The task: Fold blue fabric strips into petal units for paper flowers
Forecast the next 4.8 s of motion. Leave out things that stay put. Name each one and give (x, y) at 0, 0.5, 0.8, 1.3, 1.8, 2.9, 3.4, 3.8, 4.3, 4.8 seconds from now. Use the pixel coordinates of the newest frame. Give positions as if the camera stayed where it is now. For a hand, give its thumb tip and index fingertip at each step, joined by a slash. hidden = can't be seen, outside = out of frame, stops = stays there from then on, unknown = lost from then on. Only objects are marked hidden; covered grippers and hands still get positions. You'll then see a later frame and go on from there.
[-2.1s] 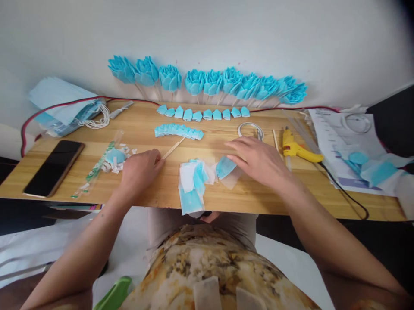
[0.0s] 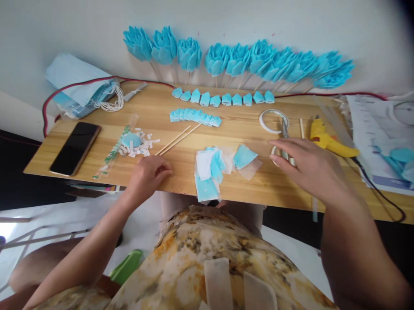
blue and white fabric piece: (246, 160) (246, 160) (246, 160) (247, 156) (281, 128) (247, 121) (244, 125) stops
left hand: (171, 168)/(167, 173) (154, 153)/(156, 159) unknown
right hand: (274, 155)/(269, 143) (274, 155)/(266, 144) (258, 156)/(249, 152) (261, 152)/(255, 153) (290, 132)/(289, 132) (247, 124)/(245, 122) (247, 126)/(249, 126) (245, 127)/(244, 129) (241, 129)/(240, 133) (249, 122)/(247, 125)

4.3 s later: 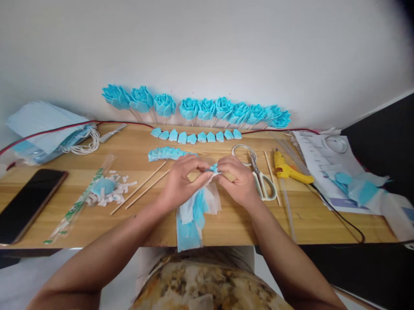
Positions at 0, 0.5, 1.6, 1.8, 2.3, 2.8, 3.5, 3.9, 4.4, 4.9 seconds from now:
blue and white fabric piece: (213, 171) (212, 168) (215, 175) (217, 172) (219, 171) (222, 171) (215, 177) (210, 171) stops
left hand: (214, 171)/(209, 175) (204, 162)/(200, 167) (208, 172)/(209, 160) (210, 170)/(210, 165) (211, 170)/(208, 167) (213, 172)/(209, 179) (214, 173)/(211, 166) (206, 165)/(203, 168) (205, 163)/(205, 157) (202, 163)/(200, 165)
right hand: (213, 173)/(213, 176) (219, 165)/(219, 167) (223, 163)/(222, 170) (228, 163)/(225, 168) (229, 162)/(226, 167) (234, 159)/(229, 163) (218, 167)/(217, 168) (222, 165)/(214, 157) (213, 170)/(214, 170) (210, 172)/(213, 174)

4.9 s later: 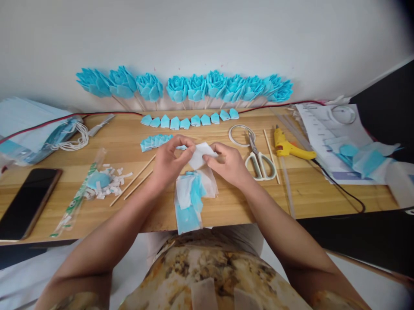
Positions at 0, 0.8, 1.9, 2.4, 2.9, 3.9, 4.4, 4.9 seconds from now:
blue and white fabric piece: (202, 155) (200, 153) (195, 156) (192, 156) (211, 148) (194, 143) (196, 145) (200, 143)
right hand: (204, 157)/(208, 159) (216, 145)/(209, 134) (210, 161)/(207, 163) (206, 166)/(201, 170) (224, 139)/(223, 140) (211, 151)/(206, 149) (210, 150)/(210, 150) (213, 147)/(213, 137)

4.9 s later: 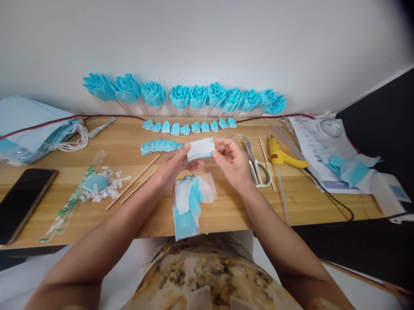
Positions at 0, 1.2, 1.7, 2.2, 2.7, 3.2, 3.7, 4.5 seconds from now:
left hand: (196, 146)/(201, 158) (199, 159)/(198, 138) (200, 159)/(199, 161) (198, 154)/(193, 157) (198, 152)/(191, 151) (203, 154)/(201, 161) (196, 150)/(193, 158) (200, 156)/(189, 169)
right hand: (212, 153)/(213, 143) (212, 153)/(209, 141) (214, 151)/(211, 139) (219, 147)/(212, 134) (209, 155)/(211, 134) (207, 156)/(208, 137) (211, 158)/(201, 151) (208, 156)/(209, 157)

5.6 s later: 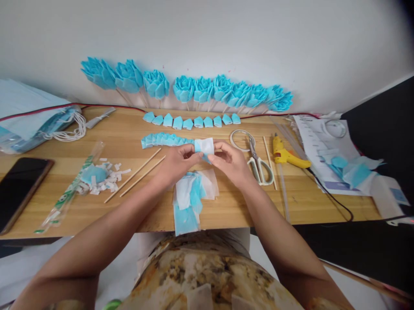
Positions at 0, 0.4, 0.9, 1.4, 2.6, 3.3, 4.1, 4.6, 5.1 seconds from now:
blue and white fabric piece: (204, 148) (208, 147) (209, 160) (209, 157) (208, 160) (205, 153) stops
left hand: (204, 154)/(196, 161) (205, 150)/(202, 159) (207, 158)/(204, 167) (207, 155)/(202, 164) (210, 153)/(204, 165) (201, 148)/(199, 159) (202, 148)/(200, 158) (202, 150)/(200, 158) (201, 145)/(199, 159)
right hand: (208, 155)/(209, 154) (207, 153)/(210, 153) (210, 154)/(208, 150) (213, 153)/(210, 144) (217, 153)/(208, 154) (214, 148)/(208, 148) (207, 158)/(210, 161) (205, 157)/(209, 162) (209, 154)/(212, 159)

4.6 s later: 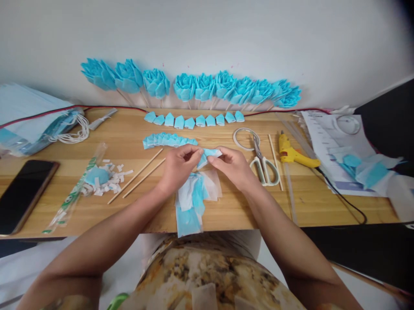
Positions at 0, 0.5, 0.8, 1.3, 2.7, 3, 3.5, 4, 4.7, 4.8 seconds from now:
blue and white fabric piece: (208, 156) (209, 154) (210, 153) (208, 155) (205, 152) (203, 149) (205, 145) (207, 148) stops
left hand: (203, 150)/(202, 159) (202, 146)/(201, 160) (211, 155)/(205, 161) (207, 153)/(204, 158) (206, 149)/(197, 157) (204, 147)/(196, 155) (205, 149)/(198, 157) (208, 152)/(201, 158) stops
right hand: (207, 158)/(211, 163) (210, 154)/(214, 159) (210, 156)/(217, 161) (219, 147)/(213, 148) (216, 159)/(201, 156) (207, 158)/(202, 161) (209, 155)/(210, 157) (208, 155)/(211, 144) (208, 156)/(211, 157) (208, 156)/(212, 158)

